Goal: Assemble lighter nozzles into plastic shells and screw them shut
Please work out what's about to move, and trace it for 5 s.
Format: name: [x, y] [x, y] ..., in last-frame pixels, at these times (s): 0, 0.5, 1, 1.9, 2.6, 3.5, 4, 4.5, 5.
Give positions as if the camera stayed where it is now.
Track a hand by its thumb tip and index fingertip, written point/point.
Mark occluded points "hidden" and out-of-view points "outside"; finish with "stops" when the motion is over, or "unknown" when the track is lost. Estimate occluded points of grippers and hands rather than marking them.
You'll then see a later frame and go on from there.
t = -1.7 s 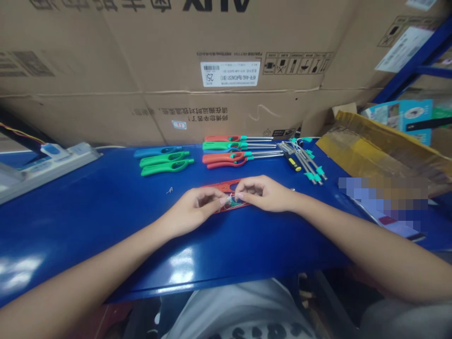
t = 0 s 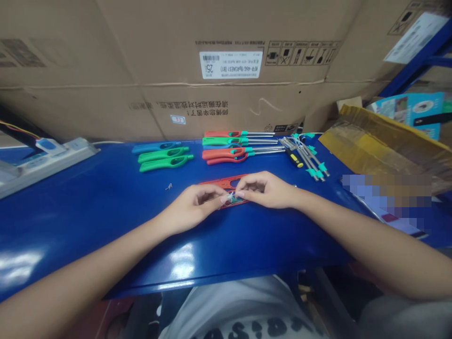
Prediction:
left hand: [232, 199]/[231, 203] [233, 200]/[232, 203] [233, 201]/[235, 203] [234, 199]/[238, 199] [234, 197]/[235, 201] [235, 196]/[236, 202] [235, 197]/[236, 203] [231, 199]/[228, 197] [223, 208]/[220, 208]

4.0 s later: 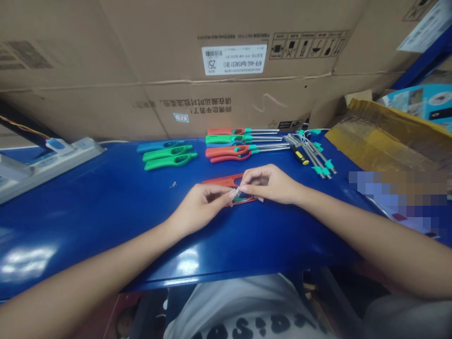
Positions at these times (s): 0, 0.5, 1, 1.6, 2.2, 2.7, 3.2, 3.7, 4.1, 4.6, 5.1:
red lighter body with metal nozzle: [238, 199] [236, 198] [233, 200] [231, 200] [227, 203] [231, 201] [235, 200] stops
left hand: [239, 195]/[240, 200] [235, 196]/[232, 195] [227, 206]/[224, 206] [219, 209]/[221, 207] [219, 209]/[221, 209] [221, 207]/[223, 199] [226, 207]/[237, 206] stops
right hand: [239, 190]/[242, 192] [238, 187]/[240, 190] [240, 186]/[239, 188] [240, 188]/[239, 191] [248, 219]/[227, 204] [247, 201]/[246, 202] [249, 200]/[246, 203] [249, 200]/[246, 203] [252, 187]/[247, 190] [253, 184]/[243, 183] [254, 184]/[253, 184]

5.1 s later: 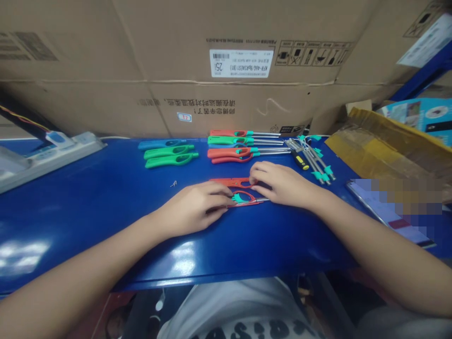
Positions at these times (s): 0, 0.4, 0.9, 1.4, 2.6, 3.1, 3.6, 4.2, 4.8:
red lighter body with metal nozzle: [237, 200] [233, 201] [235, 203] [234, 203] [233, 196] [235, 192] [234, 184] [230, 195] [232, 189]
red plastic shell cover half: [232, 183] [232, 176] [233, 193] [231, 197] [231, 193] [233, 189] [233, 179] [228, 192] [230, 185]
left hand: [226, 208]/[237, 207] [221, 189]/[232, 177] [219, 206]/[226, 194] [217, 209]/[221, 198] [221, 199]/[221, 196] [221, 195]/[217, 197] [223, 194]/[223, 178] [229, 204]/[229, 198] [224, 198]/[225, 191]
right hand: [254, 187]/[254, 187] [255, 175]/[255, 176] [246, 201]/[242, 188] [241, 206]/[240, 193] [244, 200]/[244, 195] [250, 194]/[249, 190] [254, 177]/[256, 180] [242, 196]/[237, 194] [253, 188]/[253, 189]

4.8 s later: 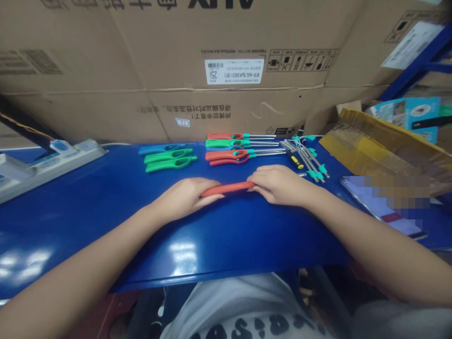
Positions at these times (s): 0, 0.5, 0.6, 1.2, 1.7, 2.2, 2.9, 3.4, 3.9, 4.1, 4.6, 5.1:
red lighter body with metal nozzle: [230, 189] [230, 183] [227, 179] [230, 190] [225, 190] [227, 191] [235, 190] [237, 194] [236, 188] [237, 189] [239, 195] [240, 198]
red plastic shell cover half: [228, 186] [229, 181] [226, 177] [229, 188] [224, 188] [225, 189] [233, 189] [235, 193] [234, 187] [234, 188] [237, 193] [239, 198]
black and yellow screwdriver: [295, 161] [295, 161] [295, 161] [295, 161] [295, 161] [295, 161] [295, 161] [295, 161] [295, 161] [298, 153] [304, 138] [170, 153]
left hand: [222, 199]/[224, 192] [216, 192]/[218, 186] [213, 189]/[215, 183] [219, 197]/[222, 192] [224, 198]/[212, 205] [222, 200]/[221, 200] [226, 199]/[232, 185] [222, 202]/[224, 192] [223, 200]/[221, 189] [224, 201]/[221, 186] [223, 201]/[228, 190] [225, 208]/[231, 194]
right hand: [250, 188]/[250, 189] [258, 185]/[252, 170] [266, 177]/[262, 166] [251, 188]/[253, 187] [246, 190]/[246, 187] [247, 188]/[247, 190] [260, 188]/[263, 184] [265, 188]/[267, 189] [265, 178]/[265, 178] [285, 154]/[290, 158] [297, 143]/[298, 137] [193, 149]/[199, 151]

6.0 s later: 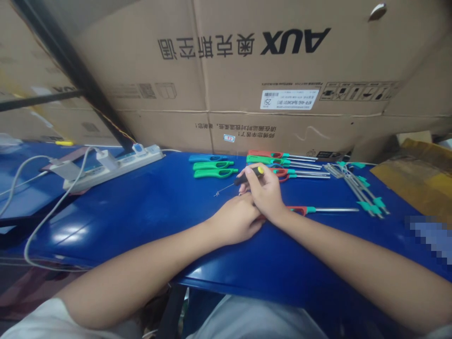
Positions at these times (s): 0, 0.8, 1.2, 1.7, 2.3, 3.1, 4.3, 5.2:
red plastic shell cover half: [290, 209] [291, 210] [290, 208] [265, 214] [286, 217] stops
black and yellow screwdriver: [244, 178] [248, 177] [248, 176] [254, 171] [318, 183] [322, 187] [346, 190] [345, 177]
small silver screw: [217, 194] [217, 190] [216, 187] [218, 181] [270, 196] [267, 205] [270, 211] [266, 206]
left hand: [263, 219]/[268, 216] [262, 220]/[266, 218] [262, 220]/[267, 217] [263, 220]/[267, 214] [277, 226]/[277, 207] [277, 208]/[279, 204] [278, 216]/[274, 215] [276, 216]/[273, 208]
right hand: [246, 168]/[245, 174] [248, 169]/[247, 174] [251, 170]/[248, 174] [261, 162]/[257, 168] [322, 168]/[320, 175] [317, 172]/[317, 180] [296, 187]/[303, 157] [311, 174]/[325, 147]

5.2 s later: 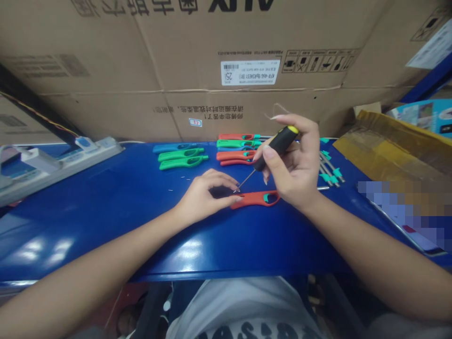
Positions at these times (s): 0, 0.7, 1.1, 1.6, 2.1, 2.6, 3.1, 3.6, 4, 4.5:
red lighter body with metal nozzle: [255, 200] [254, 200] [251, 201] [248, 200] [246, 200] [248, 200] [251, 202] [260, 203] stops
red plastic shell cover half: [254, 198] [252, 199] [250, 199] [246, 199] [244, 199] [247, 199] [249, 201] [259, 202] stops
black and yellow screwdriver: [272, 151] [267, 158] [259, 165] [253, 170] [244, 171] [243, 168] [241, 174] [260, 172] [256, 174] [251, 174]
left hand: [241, 199]/[239, 192] [241, 199]/[242, 198] [241, 216]/[246, 192] [235, 208]/[244, 195] [235, 208]/[242, 200] [240, 211]/[240, 199] [244, 214]/[243, 202] [244, 217]/[247, 203] stops
right hand: [261, 153]/[275, 122] [260, 164]/[268, 130] [249, 175]/[253, 142] [242, 183]/[243, 152] [241, 185]/[232, 147] [240, 175]/[231, 141] [239, 173]/[224, 153] [245, 176]/[235, 155] [251, 166]/[241, 150] [252, 164]/[231, 155]

